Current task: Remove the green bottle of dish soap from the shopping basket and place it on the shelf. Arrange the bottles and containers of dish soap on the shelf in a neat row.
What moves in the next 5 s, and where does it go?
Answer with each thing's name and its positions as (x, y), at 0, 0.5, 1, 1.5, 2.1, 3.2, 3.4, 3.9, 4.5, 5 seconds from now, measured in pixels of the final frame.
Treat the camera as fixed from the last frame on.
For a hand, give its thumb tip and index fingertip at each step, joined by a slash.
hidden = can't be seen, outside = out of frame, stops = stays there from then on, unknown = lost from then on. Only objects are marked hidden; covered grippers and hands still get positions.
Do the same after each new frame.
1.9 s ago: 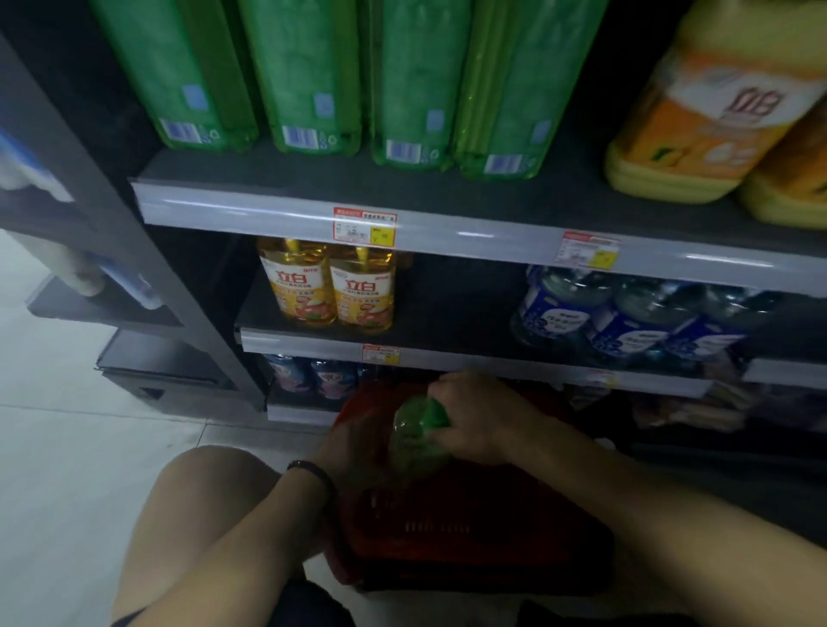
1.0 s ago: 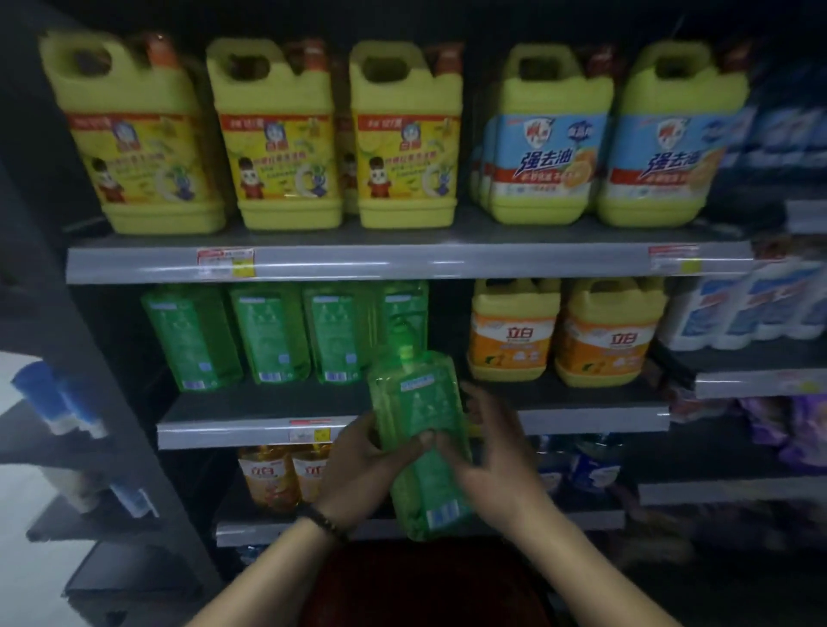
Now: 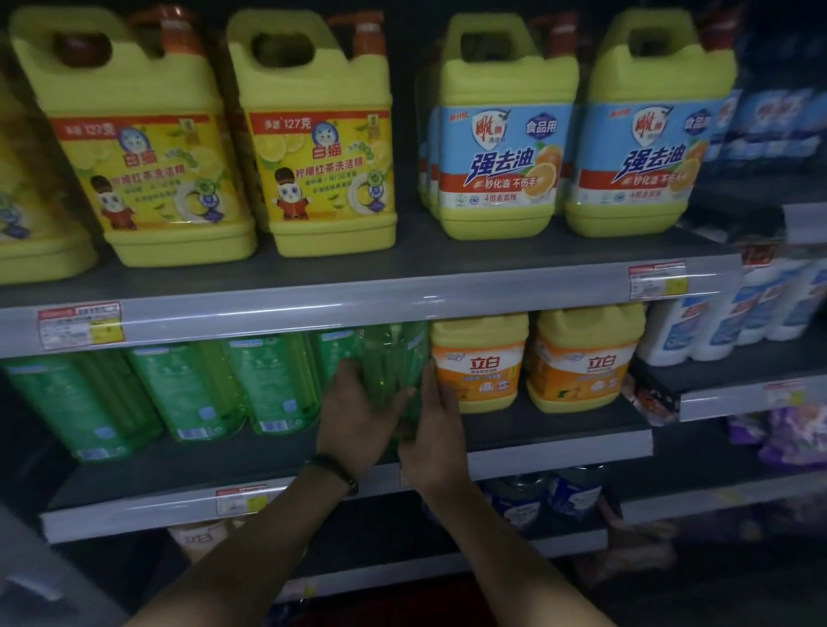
yellow jug with blue label: (646, 127) (646, 127) (646, 127) (646, 127) (646, 127) (646, 127) (646, 127) (640, 139) (639, 148) (653, 141)
left hand: (410, 390)/(374, 376) (394, 397)/(369, 384) (452, 300)/(450, 305) (502, 214)/(474, 157) (515, 205)/(466, 136) (469, 206)/(459, 143) (479, 209)/(454, 143) (565, 242)/(565, 179) (578, 233)/(539, 167) (566, 229)/(531, 170)
right hand: (409, 430)/(434, 359) (411, 415)/(413, 387) (542, 263)/(534, 275) (542, 187)/(568, 166) (561, 163)/(567, 154) (522, 197)/(532, 158) (517, 207)/(525, 166) (647, 167)/(709, 132) (616, 180)/(666, 170) (623, 198)/(676, 175)

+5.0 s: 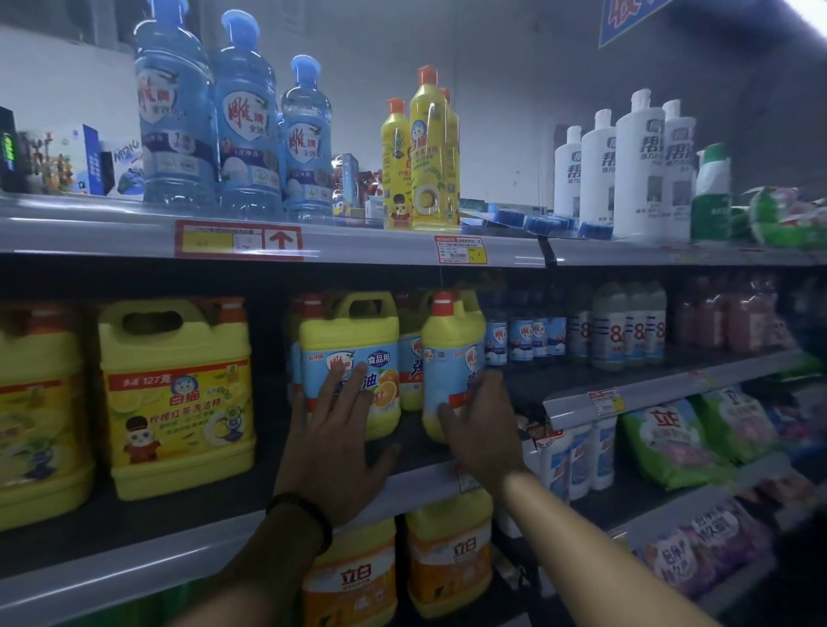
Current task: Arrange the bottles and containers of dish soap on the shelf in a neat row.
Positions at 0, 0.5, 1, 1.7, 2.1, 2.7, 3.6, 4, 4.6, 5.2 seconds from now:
yellow jug with blue label: (350, 367) (352, 367) (350, 368) (368, 369) stops
yellow jug with yellow cartoon label: (178, 398) (178, 398) (178, 398) (178, 398) (176, 391) (162, 407) (182, 394) (186, 389) stops
yellow jug with yellow cartoon label: (41, 416) (41, 416) (41, 416) (41, 416) (41, 416) (41, 416) (41, 416) (41, 416) (41, 416) (5, 414)
left hand: (398, 442)/(370, 392) (385, 439)/(365, 374) (386, 441)/(353, 371) (172, 482)/(182, 438) (135, 471)/(128, 412) (163, 496)/(121, 397) (138, 466)/(109, 415) (128, 459)/(123, 414) (34, 459)/(41, 447) outside
right hand: (441, 406)/(472, 388) (419, 393)/(477, 363) (423, 398)/(470, 383) (256, 421)/(270, 409) (197, 420)/(245, 380) (226, 410)/(215, 437) (165, 457)/(246, 353) (172, 451)/(251, 381) (203, 430)/(246, 393) outside/(61, 409)

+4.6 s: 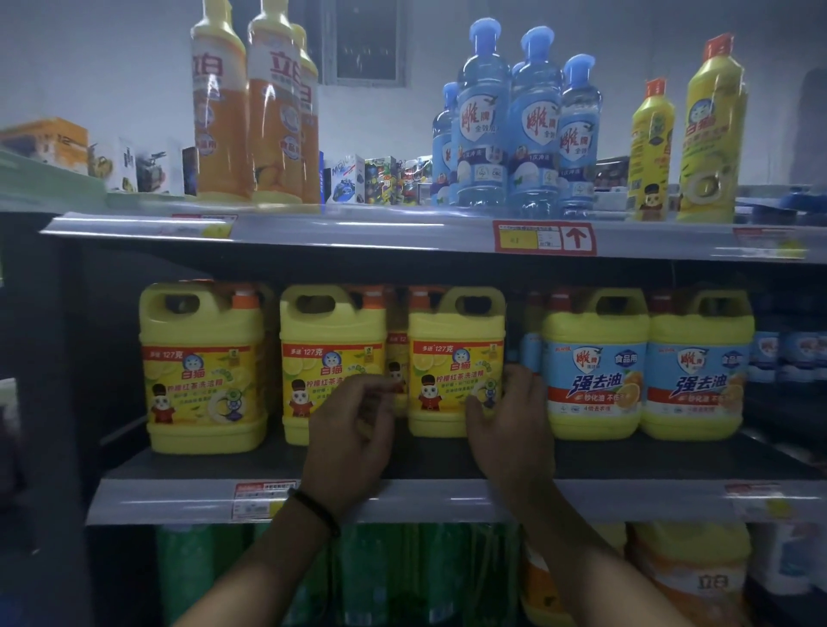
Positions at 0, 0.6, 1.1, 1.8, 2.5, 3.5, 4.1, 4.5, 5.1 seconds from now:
yellow jug with yellow cartoon label: (203, 368) (203, 368) (203, 368) (203, 368) (203, 368) (203, 368) (200, 367) (199, 371) (183, 375)
left hand: (386, 398)/(391, 389) (319, 386)/(292, 343) (315, 396)/(301, 360) (285, 425)/(310, 393) (329, 430)/(334, 359) (229, 427)/(235, 391) (187, 384)/(163, 344) (154, 391)/(174, 373) (162, 413)/(170, 377)
right hand: (470, 397)/(502, 371) (343, 411)/(383, 364) (326, 417)/(383, 364) (303, 435)/(343, 380) (377, 410)/(377, 358) (313, 413)/(323, 384) (232, 426)/(234, 370) (199, 447)/(250, 369) (163, 445)/(191, 406)

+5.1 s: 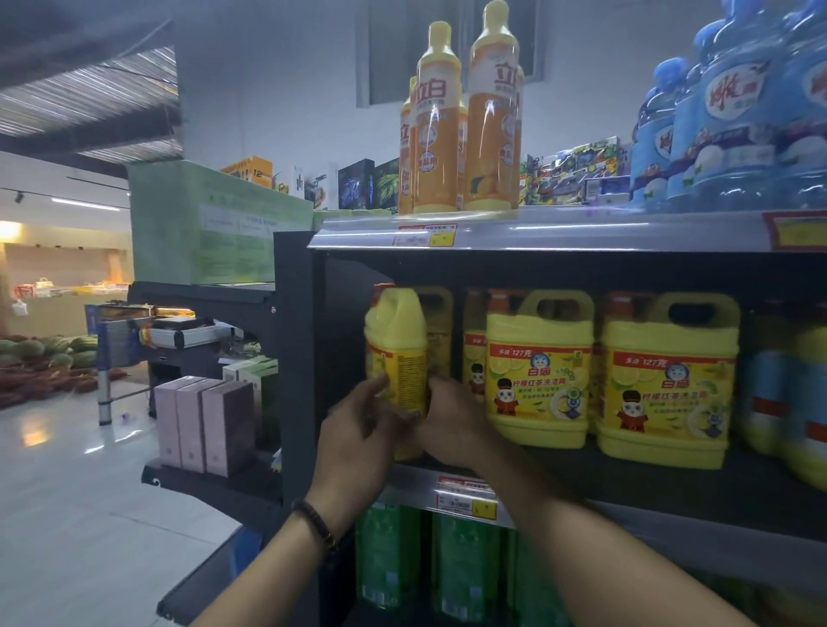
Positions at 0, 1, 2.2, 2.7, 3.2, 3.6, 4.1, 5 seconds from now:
yellow jug with yellow cartoon label: (667, 380) (667, 380) (658, 379) (610, 375) (602, 372) (579, 354) stops
yellow jug with yellow cartoon label: (397, 371) (404, 357) (400, 356) (398, 356) (395, 354) (390, 346) (390, 346) hidden
left hand: (388, 404)/(390, 372) (394, 430)/(410, 373) (450, 409)/(411, 344) (450, 416)/(412, 345) (456, 410)/(414, 350) (562, 458)/(558, 438) outside outside
right hand: (383, 432)/(397, 399) (426, 416)/(421, 362) (654, 412)/(726, 368) (602, 404)/(663, 365) (631, 397)/(667, 373) (777, 534)/(788, 503) outside outside

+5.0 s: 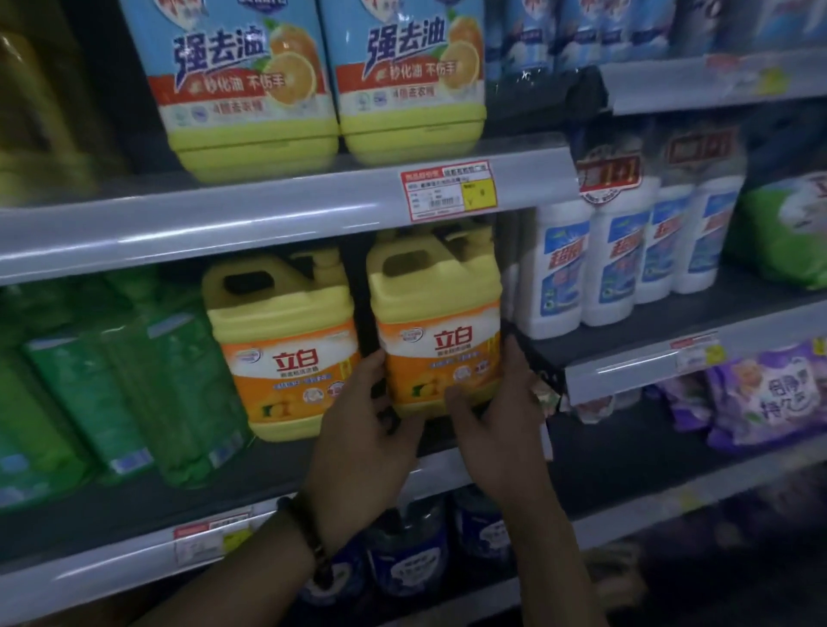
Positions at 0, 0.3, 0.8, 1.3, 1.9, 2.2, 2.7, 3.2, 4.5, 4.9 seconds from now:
yellow jug with orange label: (437, 321) (442, 326) (457, 334) (460, 328) (462, 318) stops
yellow jug with orange label: (284, 346) (284, 346) (284, 346) (284, 346) (284, 346) (284, 346) (284, 346) (295, 343) (310, 353) (322, 347)
left hand: (426, 409)/(413, 355) (426, 414)/(410, 349) (471, 398)/(445, 349) (483, 380)/(462, 340) (445, 393)/(427, 358) (459, 388)/(443, 345) (358, 420)/(352, 386) (288, 432)/(250, 364) (320, 409)/(299, 378) (307, 384)/(297, 359)
right hand: (449, 380)/(507, 326) (455, 394)/(517, 338) (487, 422)/(512, 357) (478, 443)/(474, 395) (461, 442)/(491, 366) (448, 437)/(467, 369) (411, 416)/(424, 383) (323, 407)/(368, 348) (357, 438)/(319, 416) (363, 415)/(343, 381)

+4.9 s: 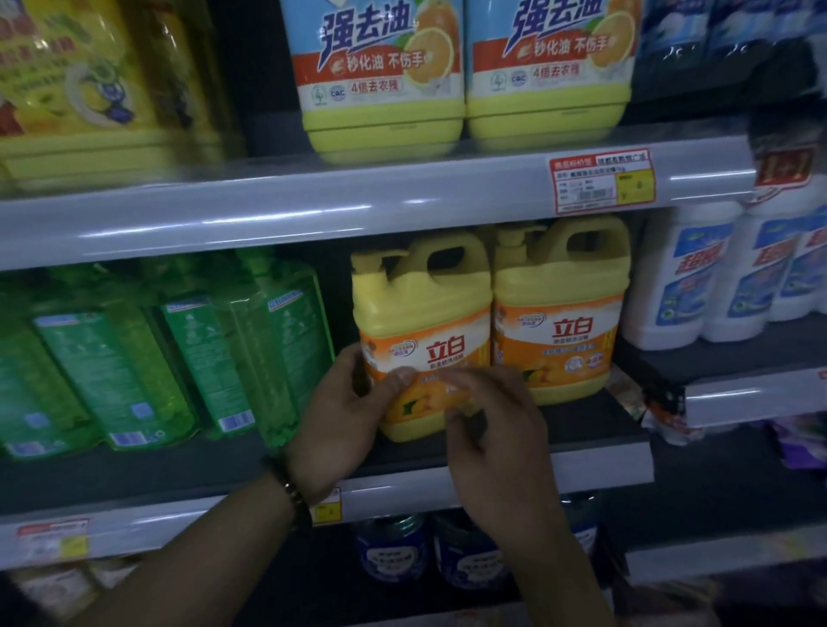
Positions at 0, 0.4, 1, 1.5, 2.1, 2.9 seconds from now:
yellow jug with orange label: (424, 336) (422, 328) (408, 331) (347, 346) hidden hidden
left hand: (404, 371)/(391, 345) (386, 383)/(376, 359) (376, 411)/(378, 347) (46, 531)/(70, 490) outside outside
right hand: (456, 409)/(440, 372) (470, 413)/(462, 363) (446, 426)/(455, 374) (130, 498)/(156, 434) outside outside

